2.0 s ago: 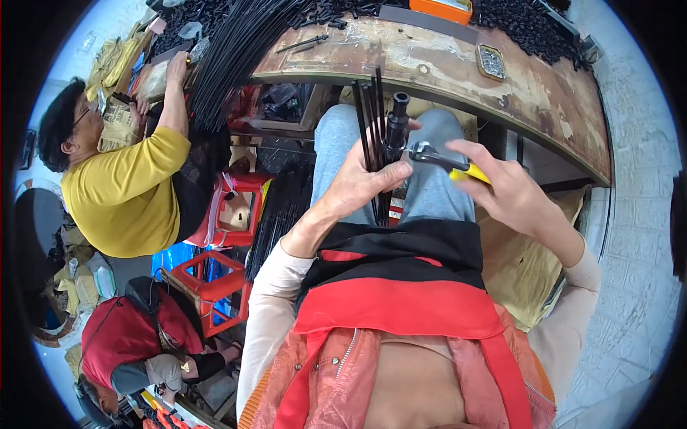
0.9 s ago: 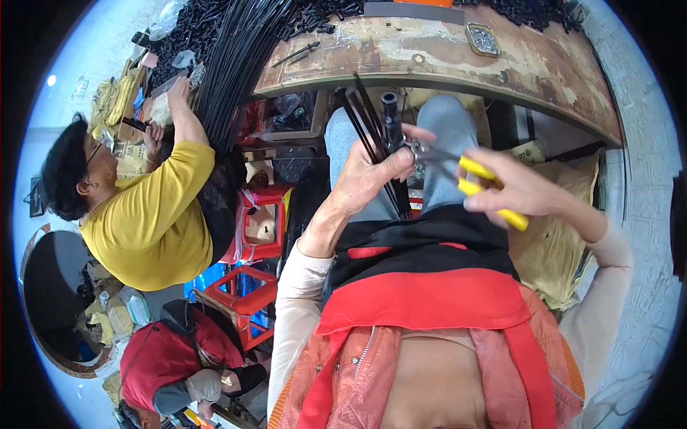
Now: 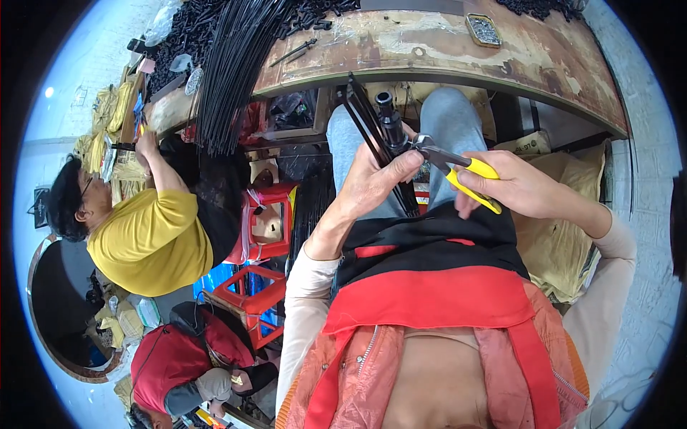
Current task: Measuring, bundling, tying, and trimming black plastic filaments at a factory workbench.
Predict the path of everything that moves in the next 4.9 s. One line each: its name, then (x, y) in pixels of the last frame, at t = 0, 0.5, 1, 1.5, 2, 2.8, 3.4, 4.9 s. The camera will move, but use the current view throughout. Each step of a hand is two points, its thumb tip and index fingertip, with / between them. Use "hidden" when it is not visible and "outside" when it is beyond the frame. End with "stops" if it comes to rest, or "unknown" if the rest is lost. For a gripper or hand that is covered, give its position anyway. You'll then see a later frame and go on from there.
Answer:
yellow-handled cutting pliers: (453, 167) (480, 61) (486, 28) (511, 8) (481, 105) (487, 139) (483, 168) (483, 139)
tied bundle of black rods: (386, 148) (388, 126) (393, 110) (389, 132) (386, 149) (395, 155) (409, 147) (408, 134)
left hand: (420, 155)/(419, 143) (395, 108)/(406, 102) (409, 100)/(416, 102) (404, 124)/(414, 121) (376, 146)/(413, 117) (393, 149)/(431, 125) (398, 141)/(436, 139) (397, 121)/(439, 125)
right hand: (458, 175)/(463, 194) (496, 67)/(487, 54) (493, 35)/(490, 29) (492, 5)/(488, 9) (433, 141)/(431, 126) (435, 154)/(438, 142) (492, 181)/(495, 177) (488, 156)/(482, 145)

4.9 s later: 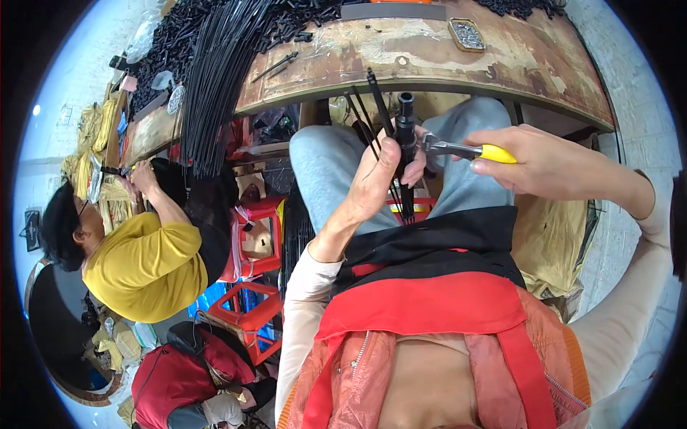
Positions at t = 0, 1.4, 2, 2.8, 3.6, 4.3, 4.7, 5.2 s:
yellow-handled cutting pliers: (472, 151) (538, 80) stops
tied bundle of black rods: (397, 152) (437, 180) (414, 187) (412, 191) (430, 197) (438, 127) (438, 138) (442, 180)
left hand: (385, 141)/(428, 140) (409, 156)/(424, 163) (416, 177)/(409, 159) (405, 180)/(402, 169) (425, 201)/(425, 192) (439, 110)/(430, 110) (448, 121)/(449, 112) (463, 158)/(466, 135)
right hand: (478, 170)/(472, 157) (460, 178)/(471, 147) (423, 178)/(421, 159) (423, 178)/(426, 162) (434, 192)/(438, 175) (502, 19)/(509, 15) (489, 59)/(485, 55) (490, 133)/(484, 126)

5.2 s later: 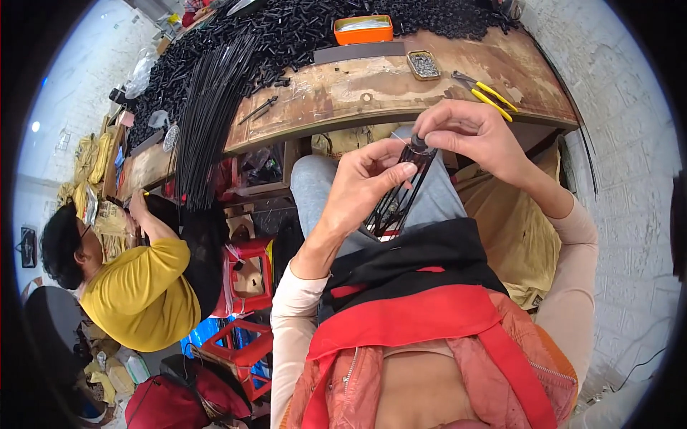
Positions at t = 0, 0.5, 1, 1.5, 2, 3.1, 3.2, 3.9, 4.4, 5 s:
tied bundle of black rods: (399, 191) (403, 195) (415, 192) (444, 174) (457, 185) (365, 181) (355, 179) (347, 168) (368, 179) (389, 182)
black plastic notched cap: (420, 144) (425, 148) (429, 152) (454, 147) (480, 152) (354, 134) (337, 131) (315, 114) (350, 124) (377, 125)
left hand: (414, 168)/(417, 149) (416, 170)/(419, 156) (424, 168)/(425, 162) (452, 161)/(451, 154) (464, 157)/(468, 152) (368, 156)/(354, 141) (359, 152)/(341, 134) (326, 123)/(320, 110) (357, 133)/(357, 120) (386, 128)/(382, 112)
right hand: (433, 141)/(427, 136) (438, 144)/(433, 140) (445, 152)/(439, 145) (467, 155)/(468, 139) (489, 163)/(490, 145) (383, 121)/(376, 100) (374, 138)/(369, 122) (347, 166)/(346, 163) (358, 173)/(360, 165) (387, 166)/(383, 165)

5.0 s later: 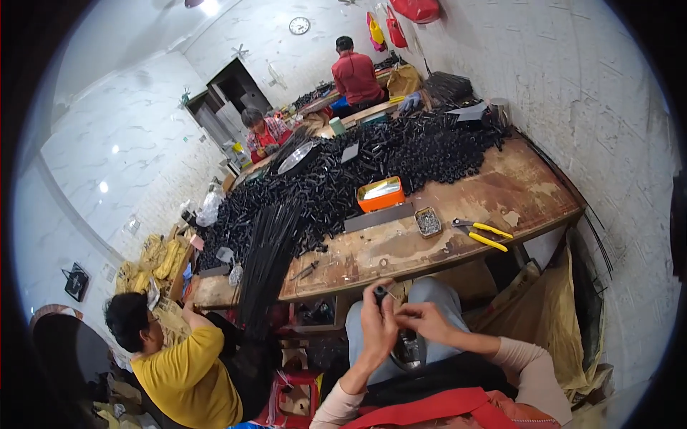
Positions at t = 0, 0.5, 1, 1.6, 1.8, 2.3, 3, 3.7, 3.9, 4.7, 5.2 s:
yellow-handled cutting pliers: (482, 232) (478, 227) (486, 237) (360, 339) (363, 339) (412, 342) (448, 338) (420, 332) (406, 346) (404, 322) (427, 229)
tied bundle of black rods: (397, 332) (371, 342) (342, 354) (339, 366) (343, 365) (370, 353) (396, 340) (382, 343) (374, 349) (358, 340) (361, 321)
black plastic notched cap: (380, 293) (355, 306) (321, 325) (320, 351) (325, 349) (367, 344) (397, 327) (377, 331) (366, 334) (346, 324) (357, 305)
left hand: (386, 295)/(384, 282) (365, 310)/(367, 305) (331, 325)/(335, 313) (326, 355)/(338, 328) (332, 352)/(342, 326) (381, 351)/(389, 328) (410, 339)/(419, 315) (392, 341)/(397, 316) (379, 343)/(383, 318) (352, 327)/(357, 318) (356, 307)/(373, 294)
right hand: (400, 318)/(398, 318) (483, 235)/(490, 215) (477, 217)/(470, 227) (384, 335)/(344, 325) (386, 335)/(351, 324) (423, 358)/(414, 333) (458, 356)/(445, 344) (429, 337)/(427, 321) (409, 357)/(411, 349) (411, 320)/(416, 314) (441, 224)/(434, 219)

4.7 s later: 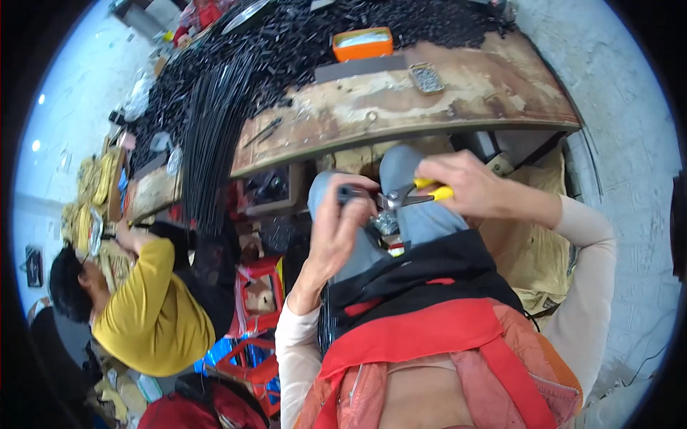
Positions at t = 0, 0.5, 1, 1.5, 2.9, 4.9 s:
yellow-handled cutting pliers: (416, 192) (419, 87) (423, 77) (431, 68) (418, 153) (457, 113)
tied bundle of black rods: (365, 217) (367, 189) (358, 204) (357, 217) (380, 227) (261, 204)
black plastic notched cap: (346, 194) (357, 167) (355, 191) (356, 202) (368, 187) (119, 153)
left hand: (357, 198)/(360, 185) (361, 168)/(376, 152) (356, 188)/(365, 162) (354, 207)/(365, 192) (362, 193)/(383, 159) (110, 167)/(138, 138)
right hand: (424, 190)/(428, 182) (437, 86)/(429, 79) (441, 82)/(432, 74) (437, 77)/(436, 71) (385, 189)/(384, 183) (451, 123)/(451, 120)

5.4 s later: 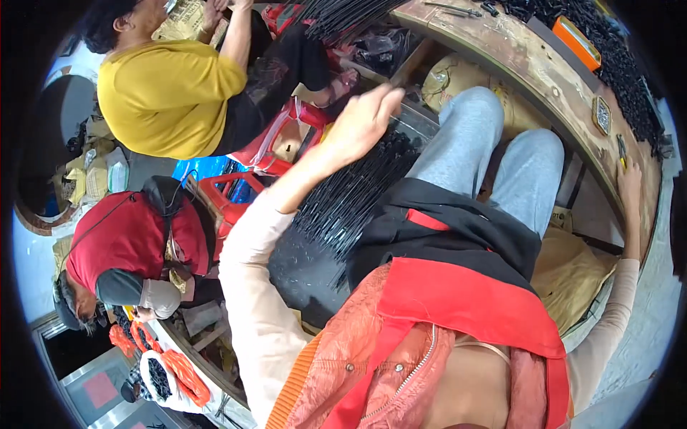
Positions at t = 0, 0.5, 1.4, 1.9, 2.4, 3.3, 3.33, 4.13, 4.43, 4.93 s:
large brown paper sack: (569, 273) (569, 273) (584, 321) (588, 308) (595, 311) (583, 305) (583, 303) (573, 293) (563, 269) (550, 273)
left hand: (398, 98)/(398, 102) (408, 156)/(412, 143) (574, 284)/(575, 293) (573, 268)/(574, 271) (583, 280)/(584, 272) (582, 260)/(578, 252) (582, 259)/(578, 251) (546, 278)/(550, 279) (553, 290)/(553, 291) (525, 291)/(524, 292)
right hand: (621, 163)/(628, 157) (628, 231)/(632, 225) (548, 301)/(557, 293) (546, 270)/(538, 280) (572, 283)/(568, 281) (542, 298)/(535, 303) (539, 297)/(532, 303) (534, 268)/(543, 283) (543, 270)/(547, 279) (539, 275)/(540, 280)

